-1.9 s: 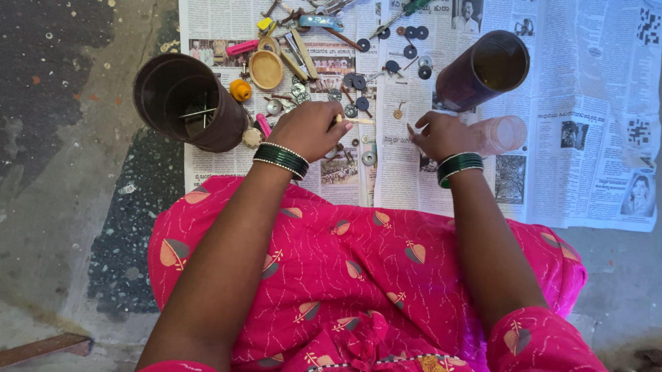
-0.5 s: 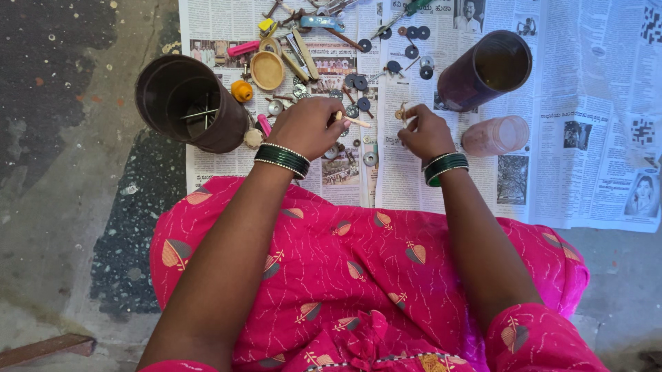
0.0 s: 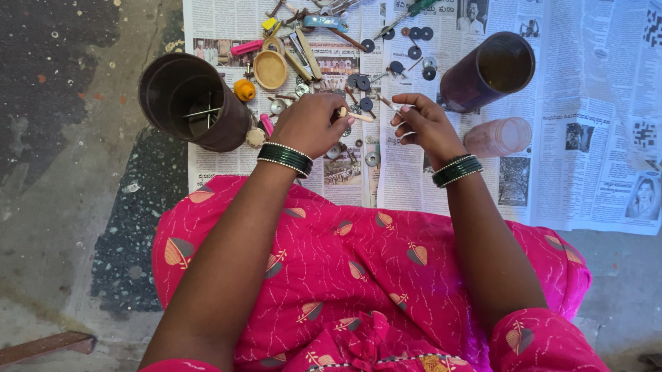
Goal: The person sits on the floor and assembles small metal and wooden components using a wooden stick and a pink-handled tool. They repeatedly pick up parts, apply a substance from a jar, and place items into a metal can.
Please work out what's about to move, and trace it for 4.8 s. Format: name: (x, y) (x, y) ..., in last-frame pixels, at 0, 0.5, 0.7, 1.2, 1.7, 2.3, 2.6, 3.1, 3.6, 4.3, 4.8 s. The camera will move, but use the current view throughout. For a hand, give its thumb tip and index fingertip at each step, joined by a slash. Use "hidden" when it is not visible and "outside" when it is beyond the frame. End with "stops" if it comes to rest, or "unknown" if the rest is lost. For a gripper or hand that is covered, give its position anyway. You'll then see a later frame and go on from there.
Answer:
screw with white wall plug: (393, 106) (394, 95) (400, 89) (386, 95) (382, 104) (380, 108) (378, 109) (381, 103) (379, 101) (383, 98) (375, 107)
left hand: (352, 121)/(339, 117) (355, 118)/(344, 113) (353, 118)/(345, 112) (357, 117)/(351, 112) (357, 120)/(352, 114) (357, 120)/(351, 116) (355, 118)/(349, 116) (352, 116)/(347, 126) (361, 117)/(346, 122) (350, 119)/(355, 112) (356, 113)/(357, 107)
right hand: (404, 109)/(395, 103) (412, 104)/(402, 89) (412, 106)/(406, 89) (386, 118)/(384, 109) (377, 128)/(378, 115) (376, 129)/(377, 117) (374, 130)/(375, 118) (375, 127)/(376, 113) (375, 126)/(375, 115) (378, 123)/(379, 114) (373, 130)/(375, 123)

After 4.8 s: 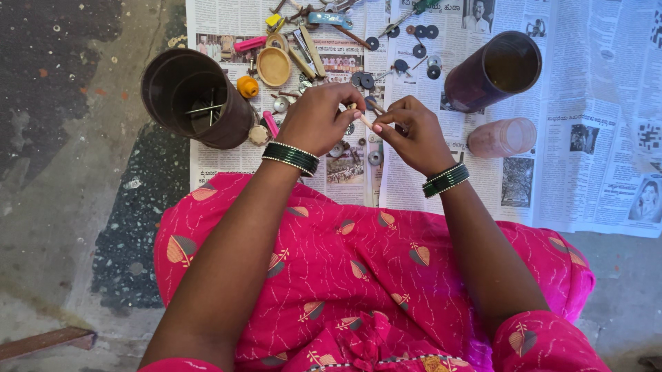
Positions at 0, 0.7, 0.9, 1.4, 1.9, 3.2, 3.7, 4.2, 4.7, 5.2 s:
beige plastic wall plug: (364, 119) (366, 115) (366, 113) (366, 115) (367, 116) (366, 102) (363, 105) (362, 109) stops
screw with white wall plug: (376, 107) (384, 98) (384, 97) (378, 102) (373, 106) (436, 76) (565, 63) (508, 81) (513, 73) (523, 68)
right hand: (375, 130)/(377, 123) (380, 123)/(382, 118) (380, 120)/(382, 115) (379, 117)/(379, 120) (380, 112)/(379, 125) (429, 97)/(432, 73) (566, 59)/(559, 66) (539, 63)/(539, 62) (533, 72)/(533, 66) (550, 64)/(534, 67)

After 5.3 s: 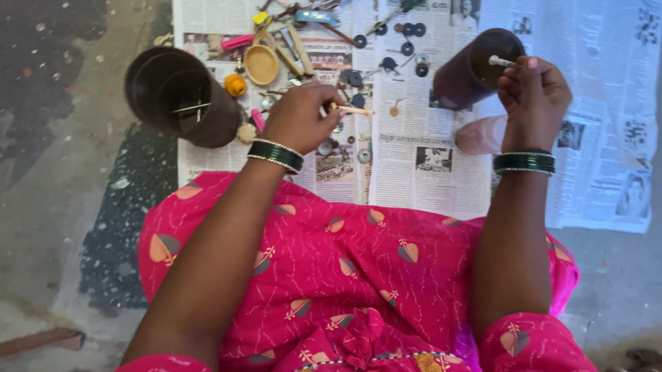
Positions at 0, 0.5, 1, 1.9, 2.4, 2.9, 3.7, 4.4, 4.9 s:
beige plastic wall plug: (352, 110) (353, 98) (349, 102) (331, 82) (345, 93) (360, 107) hidden hidden hidden
screw with white wall plug: (506, 63) (444, 85) (426, 100) (377, 116) (405, 109) (402, 112) (531, 123) (522, 117) (517, 118)
left hand: (342, 114)/(337, 107) (343, 105)/(340, 96) (352, 103)/(349, 98) (333, 84)/(347, 91) (347, 100)/(347, 103) (353, 106)/(362, 104) (350, 127)/(351, 112) (351, 129)/(352, 117) (352, 131)/(351, 118)
right hand: (531, 58)/(520, 62) (470, 73)/(470, 65) (447, 78)/(435, 69) (384, 134)/(368, 102) (404, 102)/(406, 71) (377, 125)/(383, 109) (532, 115)/(546, 109) (503, 124)/(515, 119) (501, 124)/(513, 121)

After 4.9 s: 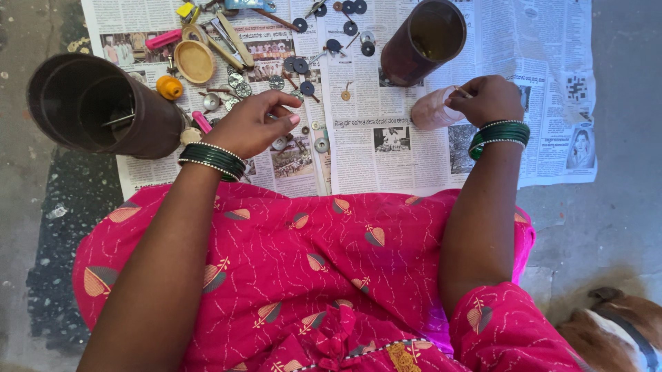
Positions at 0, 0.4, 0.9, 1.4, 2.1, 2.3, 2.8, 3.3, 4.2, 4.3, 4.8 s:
screw with white wall plug: (463, 92) (456, 92) (448, 104) stops
thin rusty nail: hidden hidden hidden hidden hidden hidden hidden (263, 132) (285, 108) (287, 110) (289, 117)
left hand: (298, 122)/(297, 107) (297, 122)/(296, 109) (297, 122)/(296, 109) (276, 108)/(266, 96) (243, 80)/(238, 77) (241, 81)/(238, 79) (236, 79)/(235, 76) (231, 80)/(232, 76) (262, 107)/(261, 112) (259, 105)/(261, 108) (229, 96)/(240, 95)
right hand: (451, 98)/(462, 95) (466, 71)/(469, 71) (482, 73)/(494, 62) (517, 40)/(533, 16) (313, 122)/(314, 117) (314, 125)/(323, 124) (294, 142)/(293, 135) (268, 133)/(270, 127) (296, 113)/(299, 108) (297, 117)/(298, 112) (294, 128)/(292, 124)

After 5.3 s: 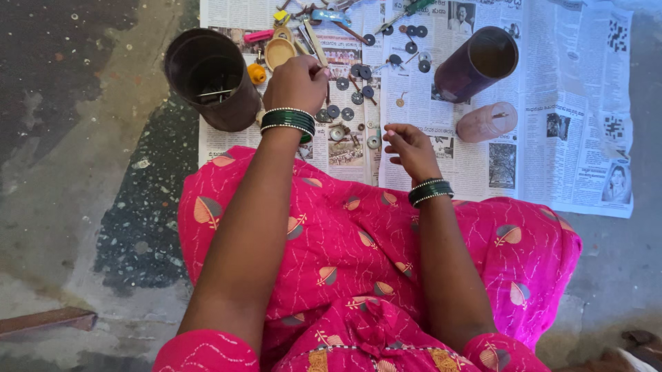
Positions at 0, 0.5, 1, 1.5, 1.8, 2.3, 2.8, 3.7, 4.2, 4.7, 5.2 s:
bent rusty nail: hidden hidden (347, 145) (349, 140) (355, 136) (337, 126) (351, 109) (357, 105) (475, 56) (499, 62) hidden
left hand: (326, 71)/(320, 76) (329, 73)/(320, 77) (334, 76)/(324, 81) (334, 94)/(324, 96) (333, 96)/(325, 100) (334, 100)/(329, 98) (340, 109)/(340, 108) (342, 107)/(335, 110) (343, 104)/(332, 106) stops
right hand: (389, 132)/(386, 130) (375, 125)/(379, 118) (353, 141)/(357, 140) (354, 143)/(359, 141) (357, 137)/(360, 133) (343, 129)/(345, 126) (363, 109)/(360, 117) (374, 102)/(372, 109) (497, 60)/(504, 63) (496, 67)/(502, 67) (487, 74)/(492, 74)

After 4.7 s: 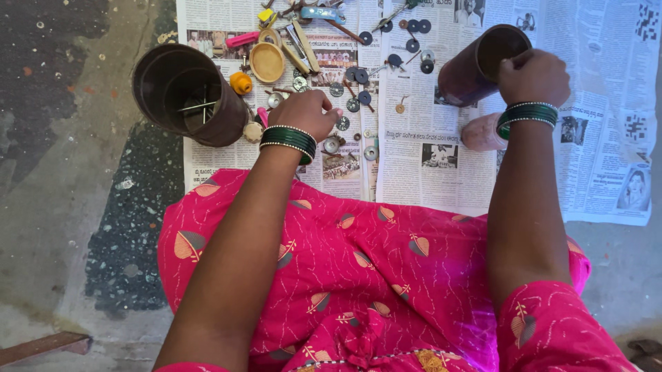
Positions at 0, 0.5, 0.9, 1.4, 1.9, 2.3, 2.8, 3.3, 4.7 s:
narrow dark brown can: (480, 66) (480, 66) (480, 66) (480, 66) (480, 66) (480, 66) (480, 66) (480, 66) (448, 109)
right hand: (510, 62)/(517, 62) (500, 70)/(505, 70) (502, 65)/(509, 65) (469, 60)/(469, 54) (391, 110)/(393, 106) (371, 125)/(374, 112) (364, 125)/(367, 122) (365, 128)/(368, 126) (455, 123)/(459, 122)

